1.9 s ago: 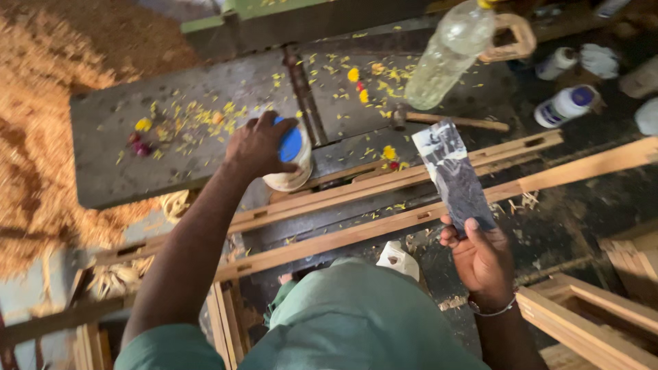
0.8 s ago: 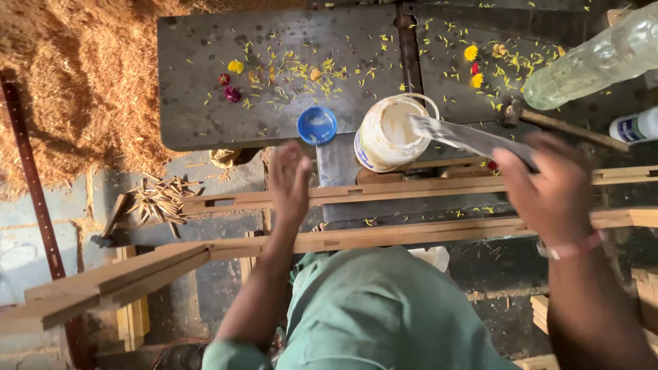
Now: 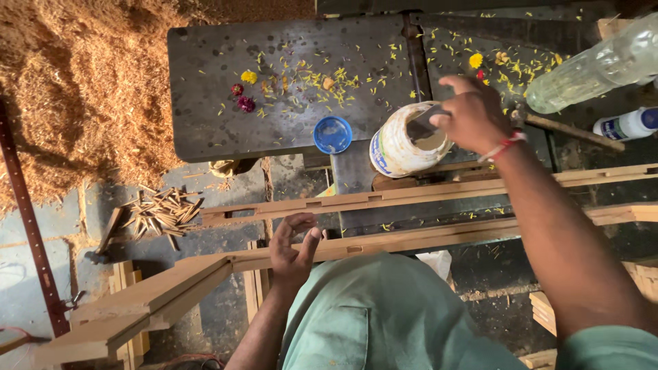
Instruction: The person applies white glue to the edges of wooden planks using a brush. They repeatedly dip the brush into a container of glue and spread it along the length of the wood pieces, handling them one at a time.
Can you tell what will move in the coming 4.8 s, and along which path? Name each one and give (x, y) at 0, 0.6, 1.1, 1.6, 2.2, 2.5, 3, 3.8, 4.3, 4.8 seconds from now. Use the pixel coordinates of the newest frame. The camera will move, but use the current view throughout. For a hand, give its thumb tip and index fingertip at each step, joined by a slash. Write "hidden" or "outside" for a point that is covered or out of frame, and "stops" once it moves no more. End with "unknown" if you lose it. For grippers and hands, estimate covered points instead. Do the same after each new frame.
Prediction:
flat dark glue spreader: (428, 121) (481, 104) (480, 101) (492, 97) (353, 196) (358, 212) (295, 249) (307, 261) (307, 252) (289, 278)
wide wooden plank with tenons: (139, 305) (139, 305) (139, 305) (167, 242) (151, 283) (31, 286) (109, 278) (104, 283) (113, 280) (110, 276)
left hand: (319, 229)/(311, 217) (315, 250)/(305, 238) (254, 294)/(233, 293) (204, 247)/(181, 222) (205, 268)/(193, 221) (79, 272)/(84, 236) (153, 260)/(168, 224) (170, 260)/(169, 222) (176, 258)/(178, 220) (176, 253)/(169, 218)
right hand: (434, 120)/(447, 116) (517, 83)/(513, 88) (523, 86)/(517, 93) (489, 143)/(501, 122) (354, 220)/(349, 205) (362, 244)/(353, 225) (338, 269)/(325, 246) (341, 294)/(319, 271) (332, 282)/(307, 260) (319, 308)/(293, 289)

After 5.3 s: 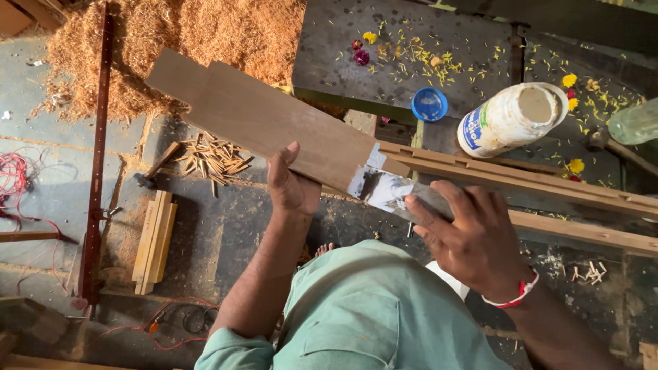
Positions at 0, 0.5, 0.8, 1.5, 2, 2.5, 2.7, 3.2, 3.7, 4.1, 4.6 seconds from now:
flat dark glue spreader: (409, 198) (433, 196) (443, 192) (463, 179) (445, 181) (427, 188) (402, 187) (410, 178) (427, 190) (459, 200) (466, 203)
wide wooden plank with tenons: (278, 127) (276, 126) (276, 126) (269, 122) (273, 131) (289, 143) (290, 147) (286, 144) (290, 138) (289, 137) (263, 125)
left hand: (291, 149)/(287, 124) (288, 149)/(285, 121) (294, 150)/(286, 120) (280, 147)/(285, 121) (276, 144)/(285, 124) (294, 166)/(306, 141) (297, 169)/(308, 144) (291, 167)/(303, 145) (287, 156)/(308, 136) (273, 151)/(306, 130) (239, 148)/(278, 112)
right hand: (421, 233)/(410, 204) (449, 235)/(441, 203) (459, 229)/(449, 199) (472, 215)/(468, 184) (450, 217)/(449, 188) (439, 218)/(427, 188) (411, 215)/(400, 186) (432, 202)/(408, 186) (460, 213)/(431, 193) (508, 218)/(455, 211) (505, 218)/(450, 224)

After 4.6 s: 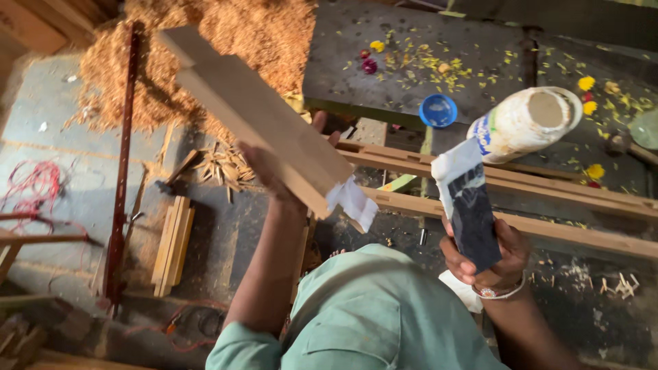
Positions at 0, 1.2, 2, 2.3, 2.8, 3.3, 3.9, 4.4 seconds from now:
flat dark glue spreader: (468, 206) (406, 202) (370, 232) (370, 247) (366, 217) (431, 220) (388, 227) (391, 213)
wide wooden plank with tenons: (267, 131) (279, 127) (253, 131) (244, 129) (240, 140) (258, 137) (299, 125) (298, 119)
left hand: (244, 152)/(283, 118) (281, 133)/(269, 122) (263, 124)/(280, 105) (252, 122)/(271, 103) (248, 130)/(263, 108) (250, 119)/(268, 106) (263, 111)/(303, 107) (264, 109)/(302, 106)
right hand: (508, 221)/(452, 227) (442, 249)/(422, 215) (410, 277)/(383, 237) (407, 290)/(381, 258) (398, 252)/(374, 221) (480, 233)/(443, 217) (431, 258)/(404, 233) (423, 248)/(405, 219)

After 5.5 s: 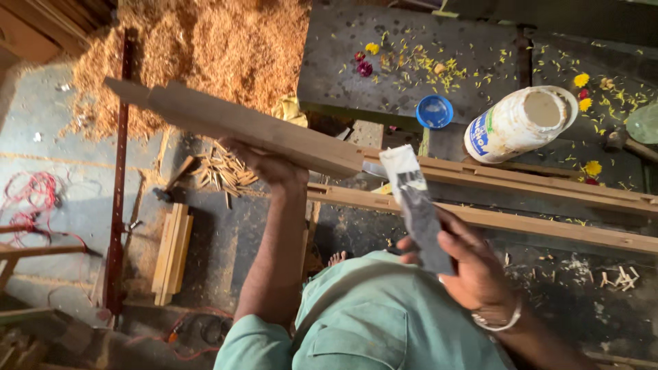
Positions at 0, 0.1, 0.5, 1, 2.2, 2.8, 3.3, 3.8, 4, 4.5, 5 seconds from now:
flat dark glue spreader: (417, 210) (408, 206) (395, 206) (394, 202) (424, 213) (428, 205) (425, 217) (444, 193) (473, 190) (455, 193) (447, 214)
wide wooden plank with tenons: (255, 131) (251, 133) (240, 134) (242, 131) (295, 143) (281, 148) (265, 147) (282, 136) (281, 133) (284, 128) (276, 123)
left hand: (225, 154)/(237, 121) (222, 160)/(232, 121) (215, 165)/(214, 126) (213, 162)/(222, 123) (289, 157)/(296, 122) (287, 171)/(281, 127) (263, 165)/(260, 127) (273, 146)/(278, 113) (275, 147)/(279, 113) (277, 144)/(279, 111) (277, 138)/(279, 109)
right hand: (447, 237)/(419, 209) (431, 235)/(409, 205) (415, 233)/(393, 203) (415, 234)/(390, 201) (435, 254)/(423, 217) (444, 235)/(422, 201) (454, 251)/(420, 215) (480, 233)/(458, 207) (515, 232)/(489, 204) (501, 235)/(475, 206) (491, 248)/(454, 217)

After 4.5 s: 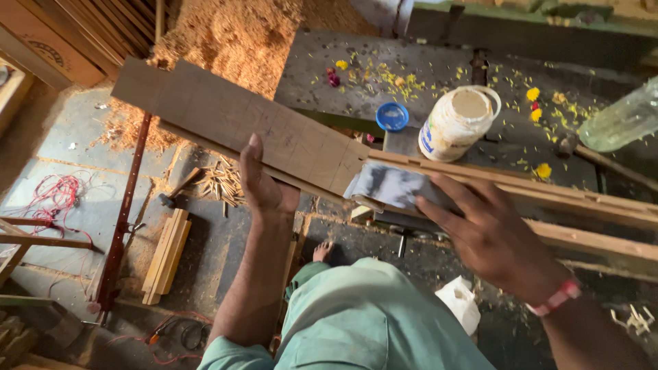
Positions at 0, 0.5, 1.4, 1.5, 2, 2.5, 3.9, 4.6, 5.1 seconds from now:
flat dark glue spreader: (408, 191) (408, 214) (406, 185) (395, 189) (421, 209) (412, 198) (406, 187) (421, 228) (397, 235)
wide wooden plank with tenons: (262, 132) (256, 128) (253, 124) (257, 126) (240, 127) (246, 123) (257, 118) (269, 143) (272, 130)
left hand: (252, 142)/(262, 119) (254, 138)/(262, 118) (246, 142)/(249, 121) (250, 139)/(257, 120) (238, 143)/(234, 121) (236, 141)/(244, 119) (259, 137)/(255, 127) (246, 132)/(275, 112) (264, 115)/(295, 91)
right hand: (454, 233)/(424, 202) (451, 250)/(413, 217) (449, 232)/(422, 198) (431, 235)/(405, 200) (454, 250)/(427, 216) (450, 246)/(428, 214) (443, 232)/(418, 198) (464, 246)/(434, 224) (438, 271)/(423, 244)

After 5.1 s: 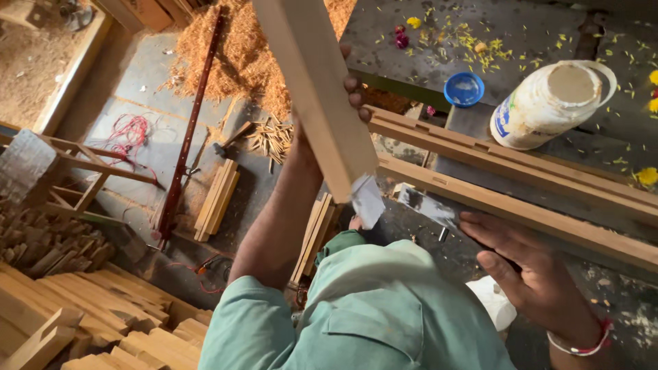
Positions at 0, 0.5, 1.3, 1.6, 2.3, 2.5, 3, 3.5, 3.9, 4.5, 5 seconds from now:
flat dark glue spreader: (437, 213) (413, 200) (422, 204) (461, 196) (480, 213) (482, 215) (459, 189) (472, 204) (431, 189) (419, 189) (432, 201)
wide wooden plank with tenons: (314, 87) (315, 91) (295, 92) (289, 105) (320, 109) (336, 130) (355, 209) (355, 208) (360, 198) (354, 192) (346, 184)
left hand: (306, 70)/(341, 43) (317, 82)/(345, 52) (295, 77)/(320, 50) (291, 86)/(322, 75) (321, 108)/(325, 101) (334, 134)/(323, 117) (367, 190)/(359, 169) (365, 186)/(355, 168) (369, 181)/(365, 164) (365, 178)/(363, 159) (352, 165)/(350, 152)
right hand: (479, 257)/(466, 226) (442, 237)/(429, 207) (452, 239)/(431, 210) (504, 228)/(481, 208) (519, 229)/(483, 215) (517, 241)/(479, 217) (468, 230)/(470, 203) (484, 249)/(487, 217) (454, 230)/(444, 203) (443, 224)/(433, 203) (462, 237)/(447, 212)

